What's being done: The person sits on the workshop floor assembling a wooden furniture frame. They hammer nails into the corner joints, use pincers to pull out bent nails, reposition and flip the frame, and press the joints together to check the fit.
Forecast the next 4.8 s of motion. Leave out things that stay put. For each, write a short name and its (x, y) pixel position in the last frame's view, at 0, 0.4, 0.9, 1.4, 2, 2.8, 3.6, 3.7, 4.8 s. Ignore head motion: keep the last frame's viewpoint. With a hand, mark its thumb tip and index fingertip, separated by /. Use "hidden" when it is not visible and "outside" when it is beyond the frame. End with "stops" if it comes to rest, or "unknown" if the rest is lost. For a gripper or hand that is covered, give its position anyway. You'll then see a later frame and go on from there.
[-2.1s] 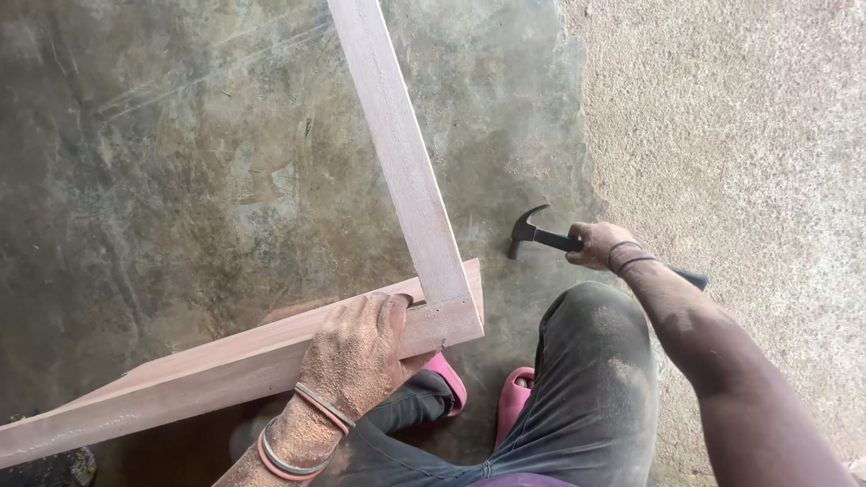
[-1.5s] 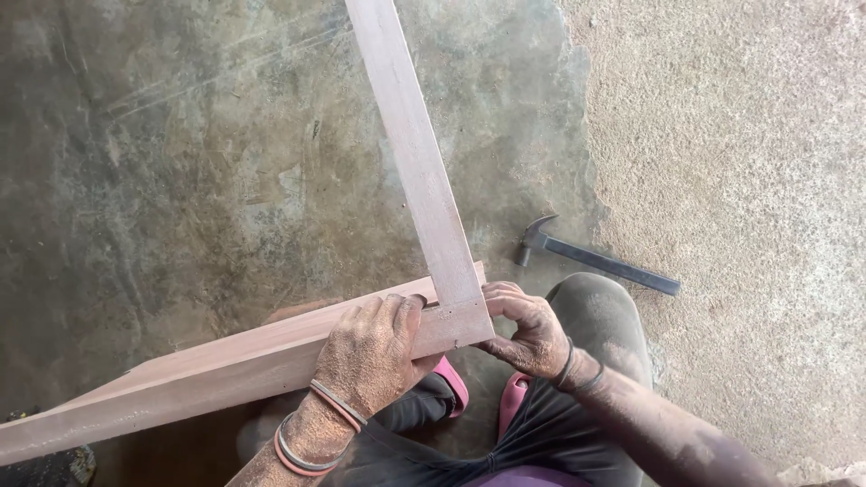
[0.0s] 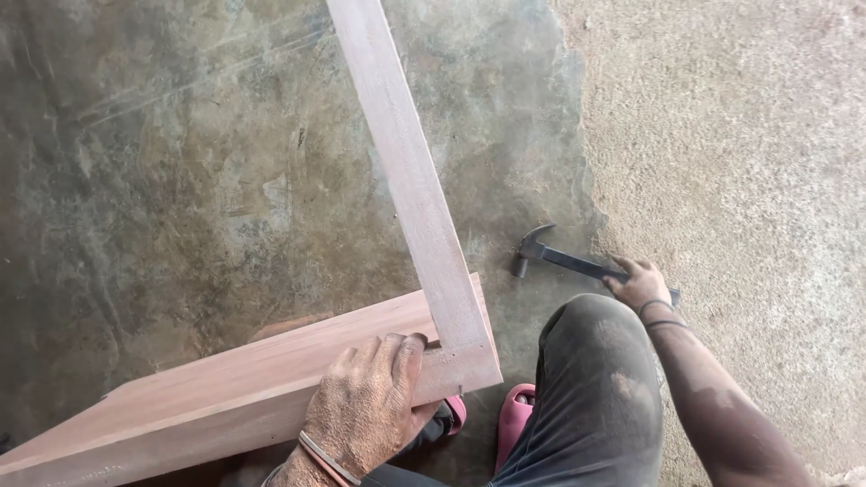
black claw hammer: (585, 268) (582, 267) (582, 225) (615, 374) (631, 381) (711, 462) (634, 372) (626, 384) (655, 404)
right hand: (600, 277)/(612, 258) (595, 281)/(598, 264) (592, 263)/(605, 258) (678, 400)/(651, 356) (667, 418)/(642, 362) (685, 472)/(694, 389) (663, 405)/(650, 366) (670, 415)/(653, 368) (692, 445)/(674, 386)

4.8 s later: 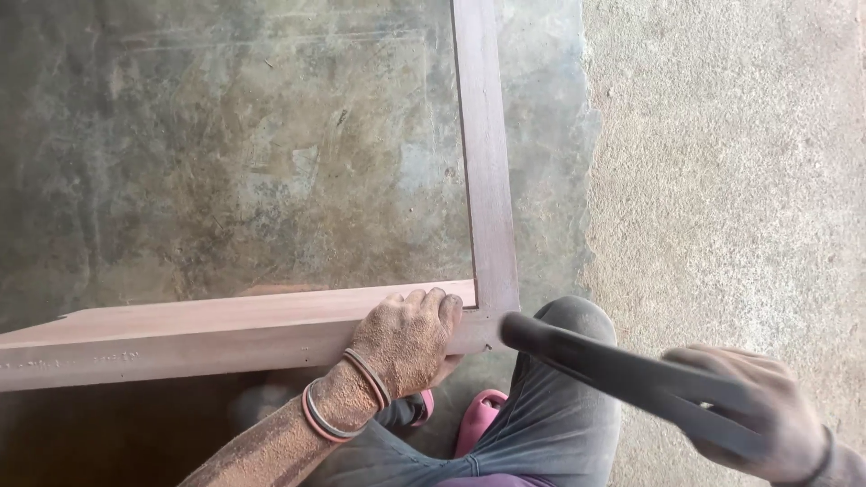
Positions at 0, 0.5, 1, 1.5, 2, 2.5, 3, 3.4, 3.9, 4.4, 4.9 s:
black claw hammer: (649, 381) (642, 361) (617, 366) (597, 337) (625, 336) (638, 351) (600, 384) (683, 457) (702, 451) (690, 465) (647, 357)
left hand: (457, 355)/(445, 307) (457, 351)/(443, 305) (450, 354)/(445, 307) (455, 356)/(444, 309) (489, 353)/(464, 302) (463, 344)/(487, 295) (455, 345)/(478, 309) (448, 335)/(467, 319) (450, 336)/(469, 316) (447, 338)/(471, 318) (455, 330)/(462, 316)
right hand: (676, 414)/(669, 366) (660, 397)/(652, 367) (643, 405)/(639, 372) (613, 378)/(620, 331) (612, 355)/(619, 350) (626, 388)/(636, 372) (628, 429)/(621, 383) (672, 445)/(675, 425) (686, 444)/(685, 407) (674, 452)/(681, 416) (634, 391)/(646, 347)

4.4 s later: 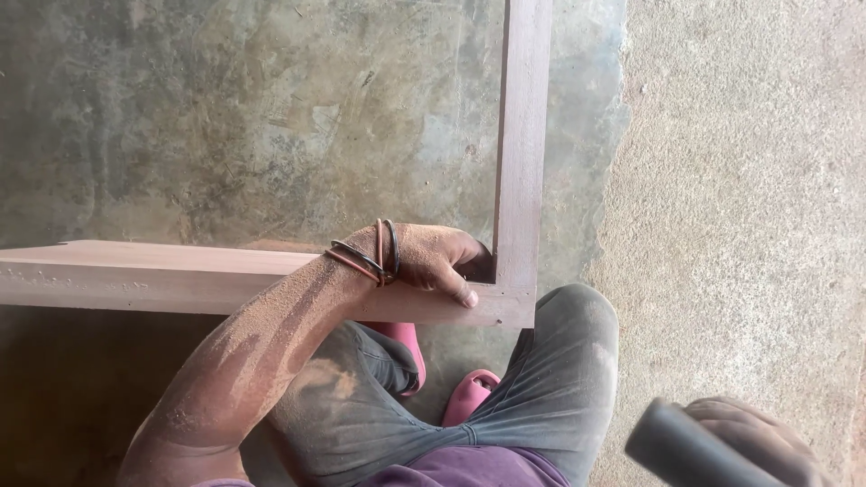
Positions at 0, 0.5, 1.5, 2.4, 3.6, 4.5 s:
black claw hammer: (690, 453) (664, 347) (712, 420) (643, 332) (574, 304) (564, 321)
left hand: (463, 305)/(486, 290) (472, 299)/(477, 288) (472, 298)/(486, 286) (472, 330)/(464, 271) (497, 326)/(486, 275) (491, 324)/(503, 282)
right hand: (674, 440)/(687, 406) (642, 379)/(660, 337) (627, 405)/(639, 378) (608, 359)/(620, 344) (561, 326)/(578, 313) (538, 333)/(569, 325)

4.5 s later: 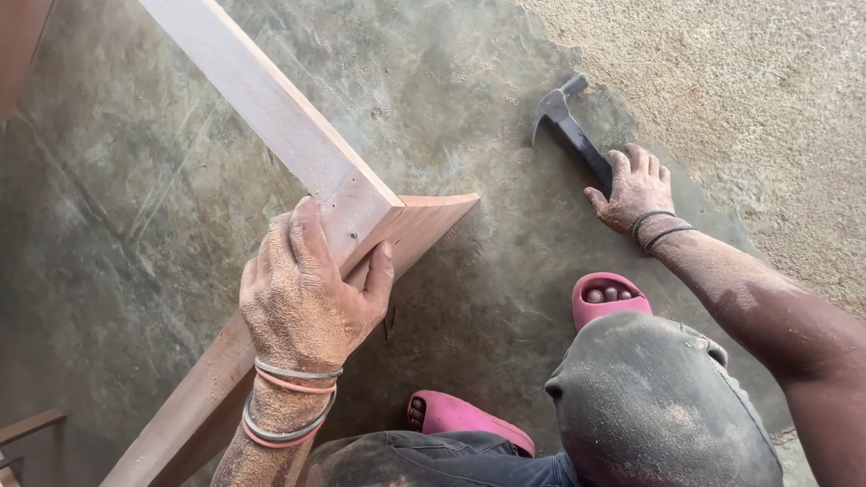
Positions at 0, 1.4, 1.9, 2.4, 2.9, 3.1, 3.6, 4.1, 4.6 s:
wooden furniture frame: (341, 230) (347, 228) (346, 229) (348, 230) (345, 230) (345, 230) (337, 234) (327, 249) (296, 287)
left hand: (379, 244)/(308, 195) (389, 242)/(310, 201) (381, 246)/(310, 199) (385, 245)/(311, 201) (386, 243)/(305, 199) (383, 239)/(303, 198) (367, 254)/(282, 213) (277, 344)/(194, 324) (208, 399)/(128, 394)
right hand: (588, 193)/(613, 152) (586, 204)/(614, 150) (586, 205)/(613, 151) (587, 205)/(614, 150) (586, 204)/(613, 150) (585, 205)/(612, 149) (458, 201)/(460, 122) (393, 248)/(366, 201) (411, 234)/(390, 166)

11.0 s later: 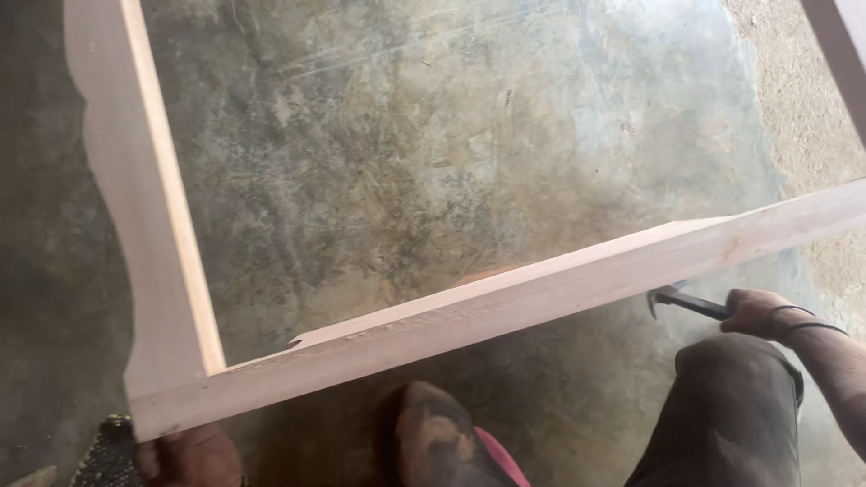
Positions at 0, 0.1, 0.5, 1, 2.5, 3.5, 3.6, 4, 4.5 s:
black claw hammer: (701, 307) (679, 315) hidden hidden hidden outside outside (602, 380) (631, 361)
wooden furniture frame: (465, 322) (453, 325) (456, 322) (409, 326) (283, 431) (306, 429) (314, 423) (386, 351) (367, 343)
right hand: (719, 329)/(728, 316) (697, 337)/(703, 326) (635, 357)/(628, 327) unknown

